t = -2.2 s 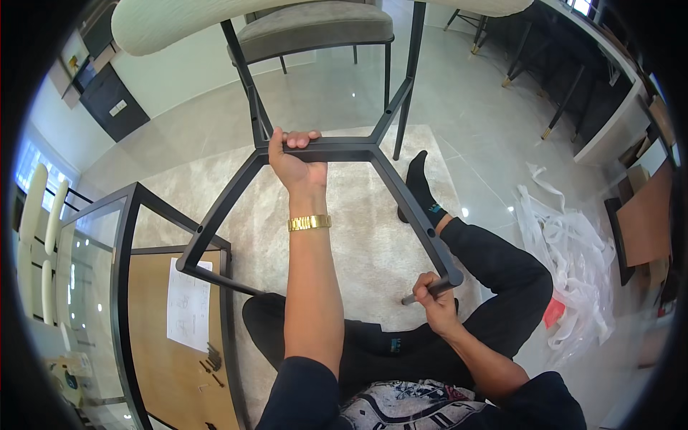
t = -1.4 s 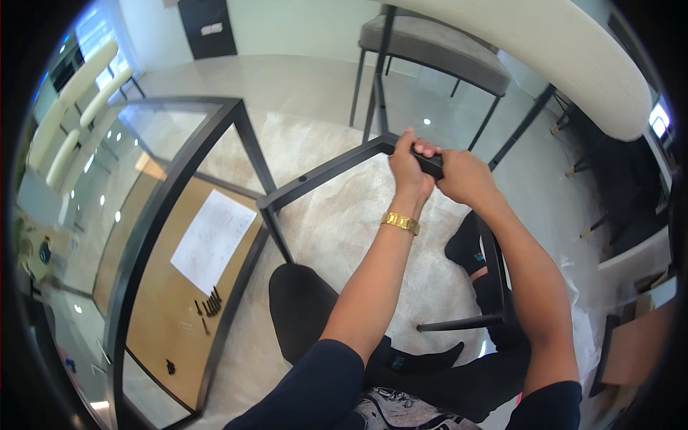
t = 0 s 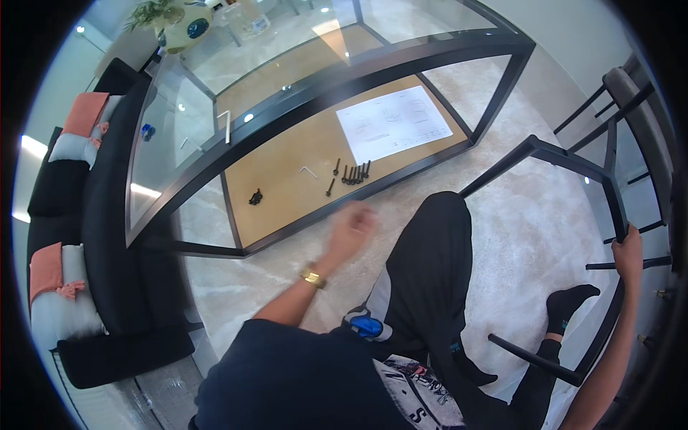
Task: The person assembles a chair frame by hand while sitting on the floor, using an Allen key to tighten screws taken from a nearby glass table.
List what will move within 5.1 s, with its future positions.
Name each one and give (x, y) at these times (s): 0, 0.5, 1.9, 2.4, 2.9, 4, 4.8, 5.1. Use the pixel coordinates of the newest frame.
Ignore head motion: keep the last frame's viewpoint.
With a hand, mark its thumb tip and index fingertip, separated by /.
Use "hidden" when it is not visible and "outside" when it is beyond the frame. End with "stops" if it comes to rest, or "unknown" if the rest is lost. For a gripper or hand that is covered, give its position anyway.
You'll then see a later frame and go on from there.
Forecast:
black metal chair frame with cream backrest: (619, 218) (617, 224) (630, 229) (630, 226) (632, 228) (633, 224) (631, 223) (625, 222)
short black screw: hidden (259, 194) (598, 210) (605, 210) (607, 211) (610, 198) stops
left hand: (374, 217)/(371, 213) (259, 198)/(259, 191) (596, 218)/(599, 210) (603, 214)/(605, 206) (605, 214)/(607, 210) (608, 197)/(609, 200) (608, 197)/(607, 200) (608, 202)/(601, 201)
right hand: (620, 242)/(630, 222) (618, 245)/(625, 226) (617, 246)/(627, 249) stops

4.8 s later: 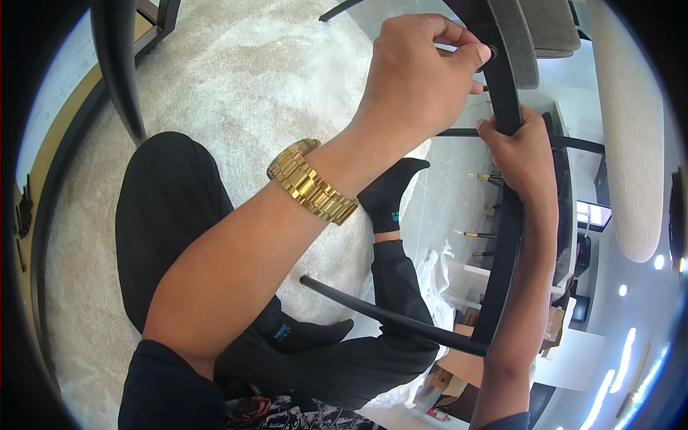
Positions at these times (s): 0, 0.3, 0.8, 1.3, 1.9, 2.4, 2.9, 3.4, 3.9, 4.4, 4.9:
short black screw: (491, 53) (487, 53) (475, 50) (463, 47) (468, 49) stops
left hand: (482, 54)/(473, 58) (484, 64)/(458, 59) (491, 47)/(467, 50) (476, 54)/(450, 53) (470, 61)/(446, 49) (490, 61)/(451, 64) (483, 56)/(443, 62) (476, 57)/(438, 65) (479, 55)/(440, 63) (473, 54)/(446, 57) (480, 53)/(448, 56)
right hand: (483, 126)/(495, 130) (482, 125)/(492, 125) (474, 129)/(479, 120) (471, 132)/(473, 117) stops

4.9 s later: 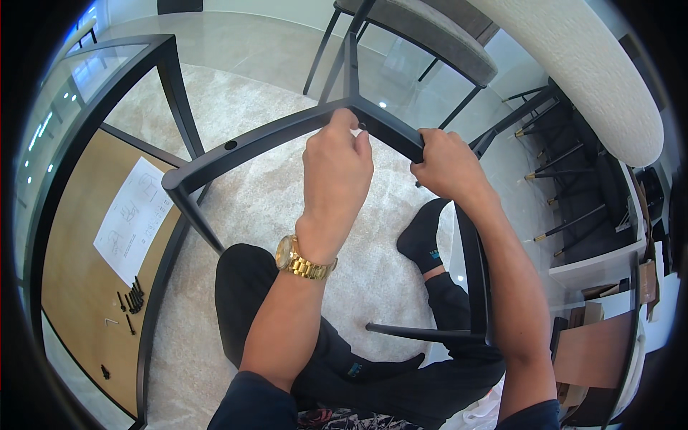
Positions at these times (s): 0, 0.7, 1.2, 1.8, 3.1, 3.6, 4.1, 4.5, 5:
short black screw: hidden hidden hidden hidden hidden (108, 367) (107, 366) (163, 376) (407, 335)
left hand: (369, 123)/(355, 139) (367, 120)/(358, 139) (369, 121)/(356, 134) (367, 117)/(354, 135) (196, 322)/(192, 328) (114, 374)/(105, 367) (111, 369)/(107, 364) (197, 362)/(194, 357) (390, 353)/(394, 344)
right hand: (424, 166)/(425, 151) (424, 165)/(424, 152) (423, 165)/(424, 151) (423, 166)/(424, 154) (445, 147)/(453, 113) unknown

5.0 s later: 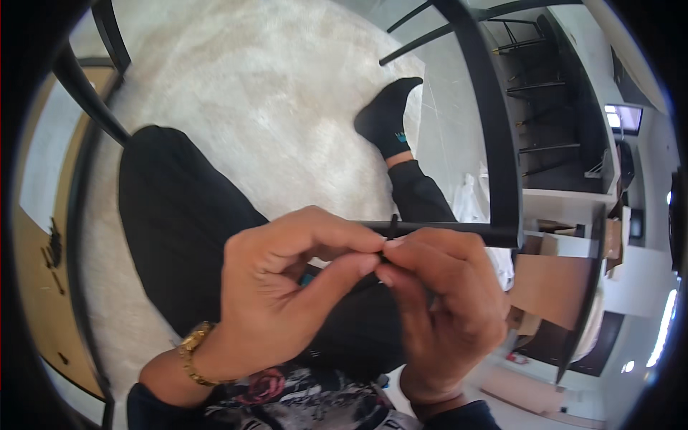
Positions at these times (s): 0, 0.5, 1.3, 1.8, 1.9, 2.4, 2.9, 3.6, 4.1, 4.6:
black metal chair frame with cream backrest: (449, 6) (449, 6) (430, 2) (417, 2) (435, 8) outside outside outside outside outside
short black screw: (391, 230) (543, 104) (479, 38) (439, 9) (452, 15) (454, 6) (453, 4) hidden hidden hidden
left hand: (363, 263)/(370, 246) (354, 138)/(354, 125) outside outside outside outside outside outside outside outside
right hand: (383, 262)/(392, 241) (548, 121)/(551, 100) (455, 23)/(464, 17) (451, 9)/(456, 8) (458, 14)/(461, 13) (457, 9)/(475, 3) (454, 4)/(472, 1) (447, 6)/outside (457, 35)/(457, 27) (446, 41)/(451, 38)

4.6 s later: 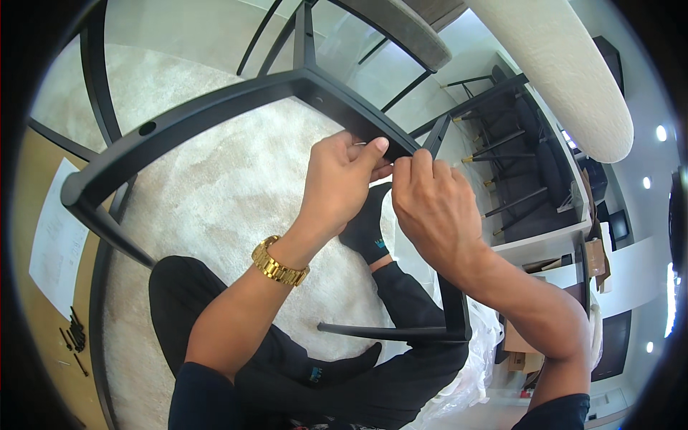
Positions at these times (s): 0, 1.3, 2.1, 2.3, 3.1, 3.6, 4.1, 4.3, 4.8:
left hand: (387, 139)/(382, 146) (366, 138)/(358, 147) stops
right hand: (411, 186)/(415, 185) (406, 163)/(386, 160) stops

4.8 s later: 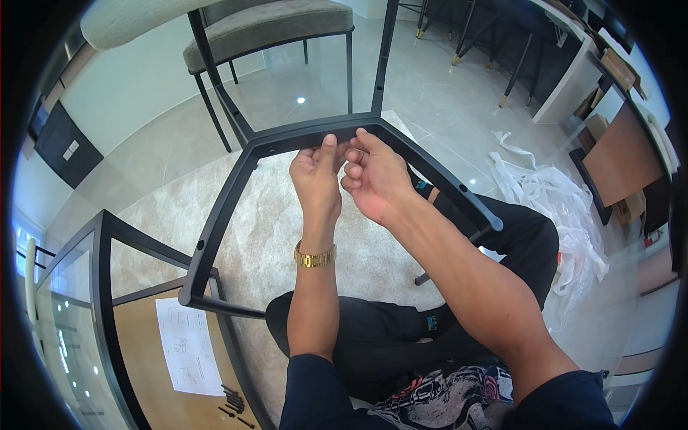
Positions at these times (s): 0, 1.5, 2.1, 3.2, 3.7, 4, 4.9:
black metal chair frame with cream backrest: (314, 131) (315, 132) (314, 132) (315, 132) (315, 132) (310, 132) (301, 137)
left hand: (327, 134)/(333, 143) (329, 136)/(333, 143) (330, 136)/(334, 143) (329, 132)/(333, 142) (331, 132)/(334, 142) (331, 139)/(336, 138) (351, 127)/(346, 128)
right hand: (364, 133)/(353, 143) (365, 134)/(355, 145) (364, 131)/(354, 142) (369, 132)/(358, 142) (367, 133)/(354, 139) (303, 147)/(298, 148) (315, 134)/(296, 118)

